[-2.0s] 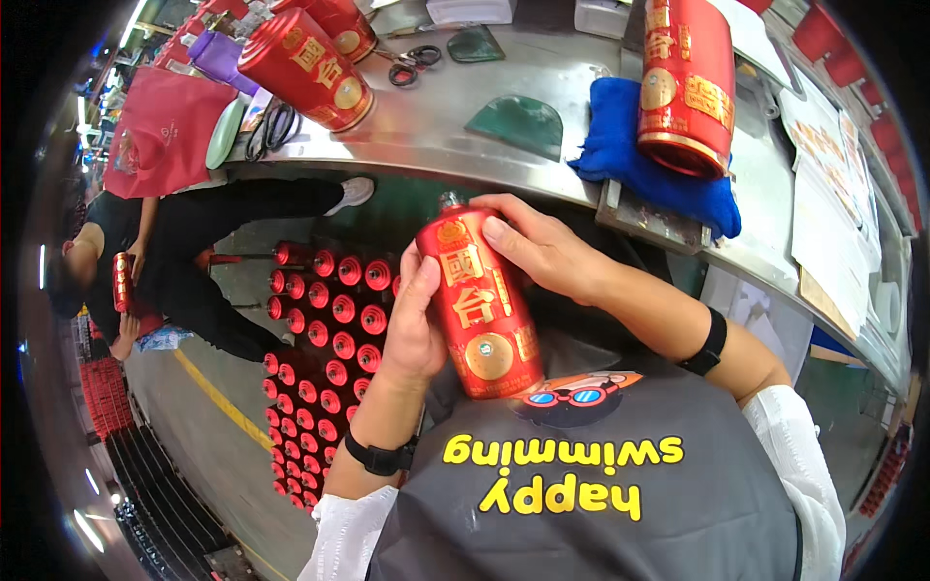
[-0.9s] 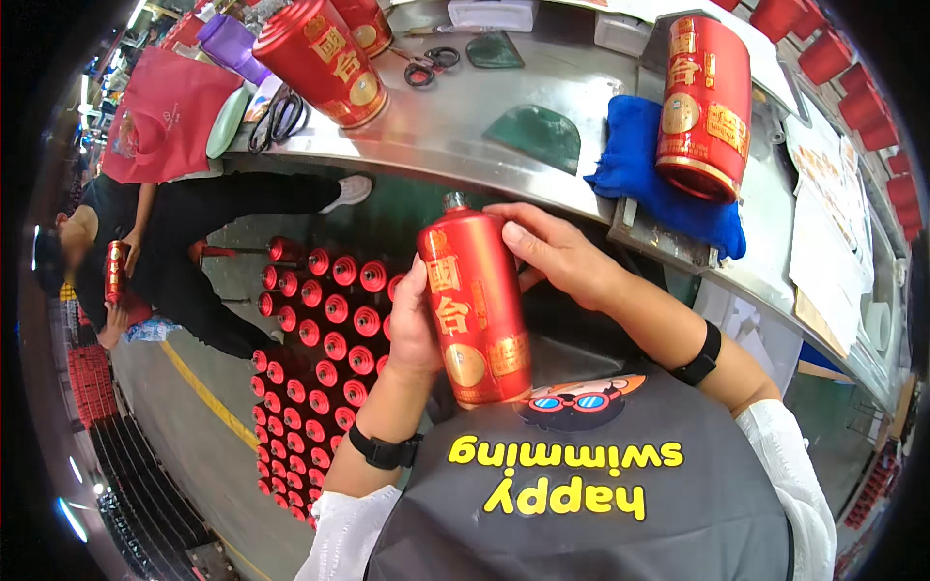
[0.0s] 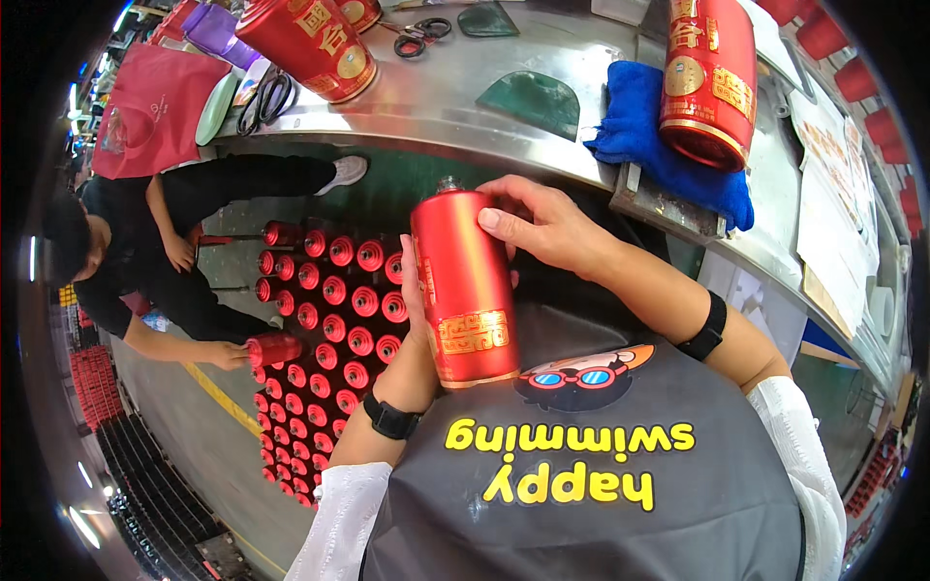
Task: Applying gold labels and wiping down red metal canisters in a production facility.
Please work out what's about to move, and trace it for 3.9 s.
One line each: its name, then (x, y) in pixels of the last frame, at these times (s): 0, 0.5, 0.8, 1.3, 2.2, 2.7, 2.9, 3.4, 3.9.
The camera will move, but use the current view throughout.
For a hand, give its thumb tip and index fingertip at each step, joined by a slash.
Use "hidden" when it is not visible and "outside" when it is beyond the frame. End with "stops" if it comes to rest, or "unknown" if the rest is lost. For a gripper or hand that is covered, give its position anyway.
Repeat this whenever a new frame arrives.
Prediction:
red metal bottle with gold labels: (464, 286) (430, 262) (406, 247) (396, 234) (412, 219) (410, 225) (406, 227) (402, 207) (370, 207)
left hand: (399, 234)/(486, 222) (361, 219)/(442, 200) (322, 215)/(393, 186) (301, 209)/(361, 175) (316, 184)/(330, 150) (309, 189)/(317, 143) (302, 188)/(312, 143) (289, 185)/(305, 146) (276, 209)/(345, 136)
right hand: (480, 219)/(480, 201) (478, 223)/(469, 197) (473, 247)/(452, 212) (487, 312)/(445, 199) (504, 299)/(457, 189) (500, 303)/(455, 186) (499, 303)/(453, 187) (501, 294)/(453, 176) (523, 157)/(500, 117)

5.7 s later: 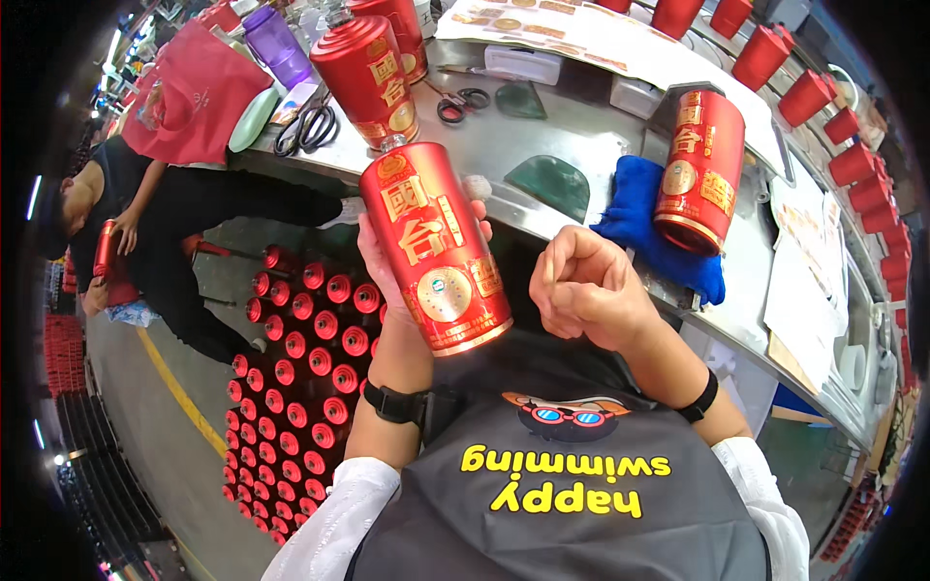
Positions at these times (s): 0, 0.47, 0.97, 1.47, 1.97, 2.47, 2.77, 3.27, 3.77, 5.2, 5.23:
left hand: (358, 212)/(450, 174) (369, 211)/(470, 182) (368, 210)/(460, 182) (368, 206)/(453, 180) (367, 206)/(449, 177) (368, 206)/(448, 180) (368, 206)/(447, 177) (366, 206)/(446, 175) (366, 207)/(446, 175) (373, 208)/(455, 193) (373, 207)/(456, 193)
right hand: (553, 296)/(558, 278) (561, 290)/(568, 280) (551, 299)/(558, 283) (535, 317)/(546, 308) (528, 317)/(534, 311) (526, 316)/(533, 311) (525, 316)/(532, 310) (524, 316)/(531, 311) (522, 316)/(530, 313) (534, 365)/(543, 363) (533, 365)/(543, 363)

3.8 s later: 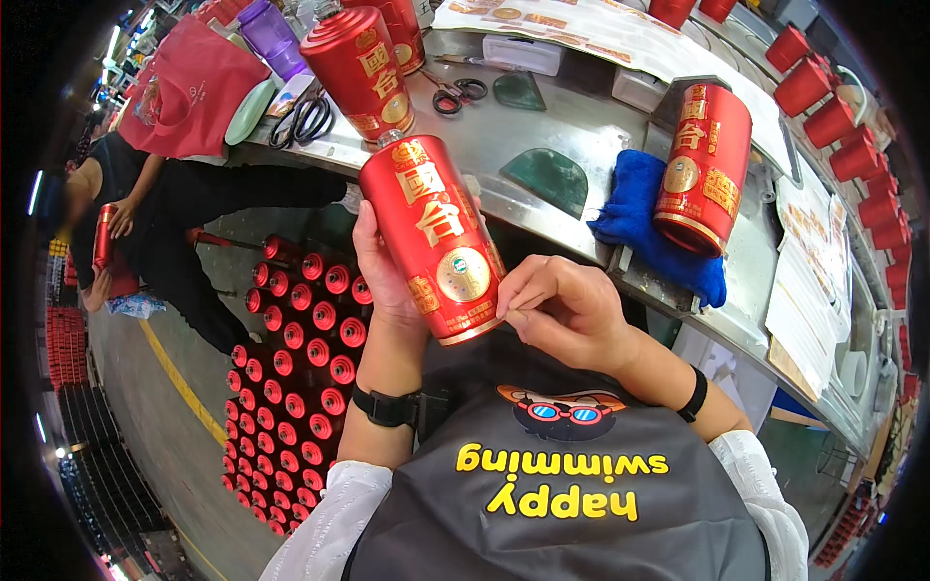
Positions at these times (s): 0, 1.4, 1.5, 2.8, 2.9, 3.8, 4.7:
red metal bottle with gold labels: (432, 240) (431, 249) (431, 250) (435, 254) (436, 254) (443, 256) hidden
left hand: (357, 201)/(439, 168) (363, 203)/(448, 186) (364, 202)/(448, 187) (367, 204)/(452, 189) (369, 203)/(453, 189) (378, 202)/(441, 192) (779, 240)/(773, 268)
right hand: (513, 315)/(521, 313) (525, 365)/(534, 364) (524, 365)/(534, 364) (532, 374)/(539, 365) (529, 375)/(539, 367) (517, 391)/(536, 380) (741, 437)/(742, 450)

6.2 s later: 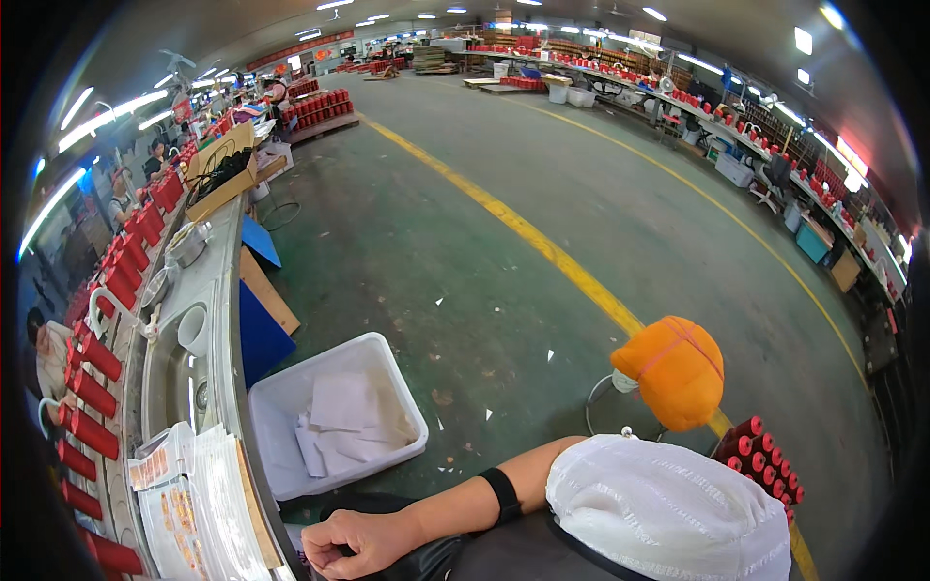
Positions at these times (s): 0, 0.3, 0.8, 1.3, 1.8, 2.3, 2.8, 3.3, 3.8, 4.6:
right hand: (325, 574)/(328, 562) (322, 572)/(326, 563) (301, 560)/(303, 553) outside outside outside outside outside stops

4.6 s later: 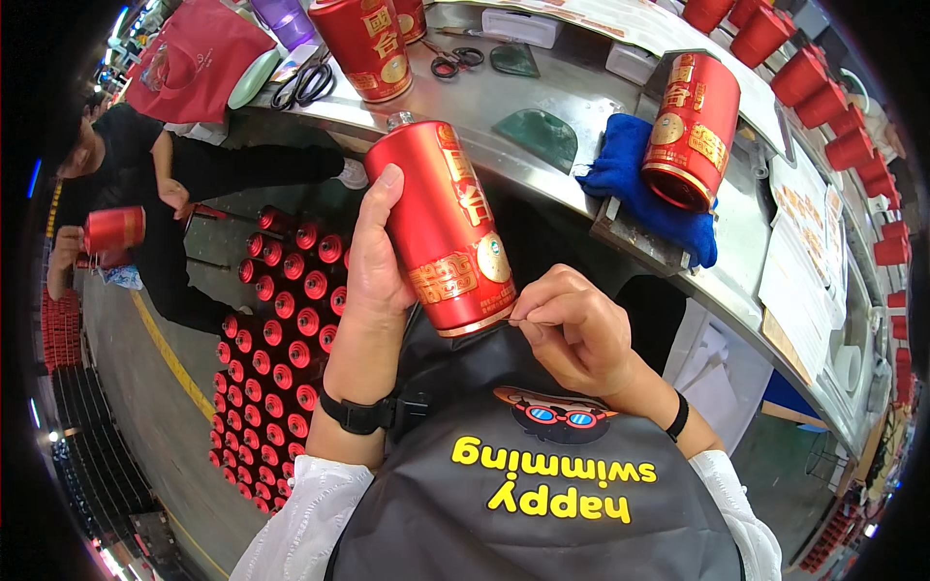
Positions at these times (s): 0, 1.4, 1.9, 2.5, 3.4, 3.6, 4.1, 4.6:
red metal bottle with gold labels: (440, 227) (408, 225) (374, 225) (372, 183) (353, 136) (356, 136) (360, 140) (378, 146)
left hand: (388, 166)/(436, 159) (349, 176)/(407, 161) (309, 187)/(363, 169) (286, 187)/(336, 142) (244, 167)/(299, 94) (248, 163)/(297, 92) (244, 156)/(302, 94) (274, 140)/(328, 94)
right hand: (519, 327)/(534, 318) (552, 130)/(553, 125) (497, 156)/(494, 123) (462, 247)/(473, 182) (504, 181)/(487, 126) (509, 166)/(479, 129) (444, 249)/(497, 142) (506, 186)/(479, 148)

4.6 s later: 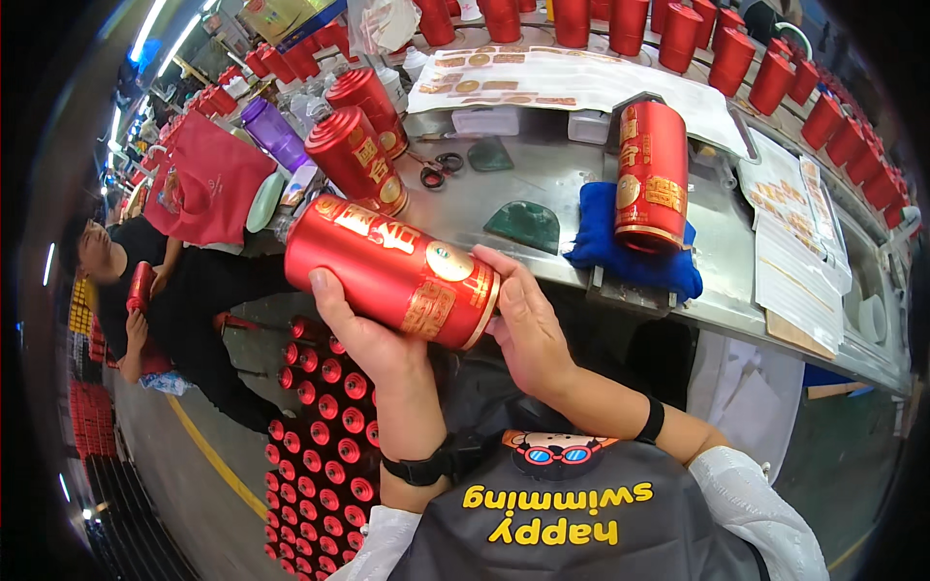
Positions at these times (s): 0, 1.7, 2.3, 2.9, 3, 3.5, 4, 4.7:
red metal bottle with gold labels: (391, 272) (416, 269) (425, 264) (424, 269) (424, 270) (429, 270) (434, 269) (428, 278)
left hand: (307, 278)/(340, 229) (345, 260)/(390, 226) (343, 275)/(379, 235) (351, 266)/(385, 232) (353, 264)/(385, 231) (356, 266)/(386, 233) (360, 272)/(390, 237) (363, 267)/(374, 246)
right hand: (499, 285)/(473, 253) (508, 300)/(489, 263) (528, 288)/(480, 275) (528, 282)/(469, 285) (527, 281)/(473, 281) (524, 287)/(477, 285) (535, 278)/(468, 290) (524, 287)/(472, 295)

